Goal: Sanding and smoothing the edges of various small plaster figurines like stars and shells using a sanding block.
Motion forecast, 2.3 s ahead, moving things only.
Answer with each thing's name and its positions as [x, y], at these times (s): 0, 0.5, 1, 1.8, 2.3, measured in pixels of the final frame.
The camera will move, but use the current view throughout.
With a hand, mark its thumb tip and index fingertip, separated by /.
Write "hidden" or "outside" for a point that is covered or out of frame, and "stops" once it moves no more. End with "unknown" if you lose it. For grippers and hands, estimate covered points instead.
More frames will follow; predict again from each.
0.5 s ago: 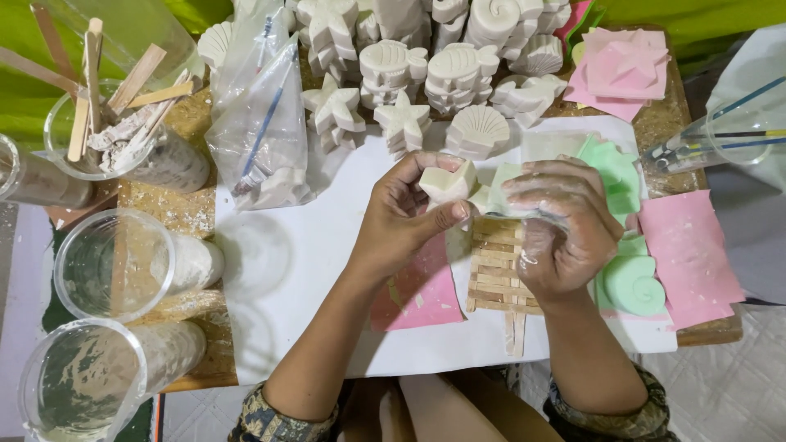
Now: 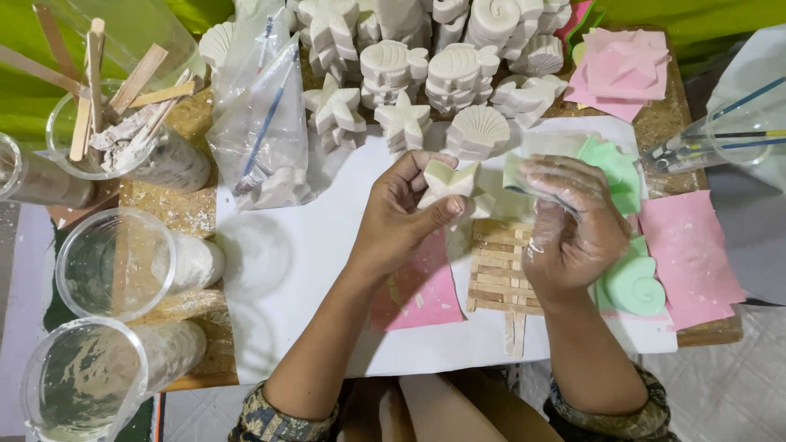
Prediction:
pale green sanding block: [528, 178] [517, 179] [498, 183] [517, 170] [524, 191]
right hand: [542, 193]/[528, 185] [535, 197]/[520, 186] [511, 199]/[494, 193] [531, 187]/[522, 171] [540, 208]/[530, 201]

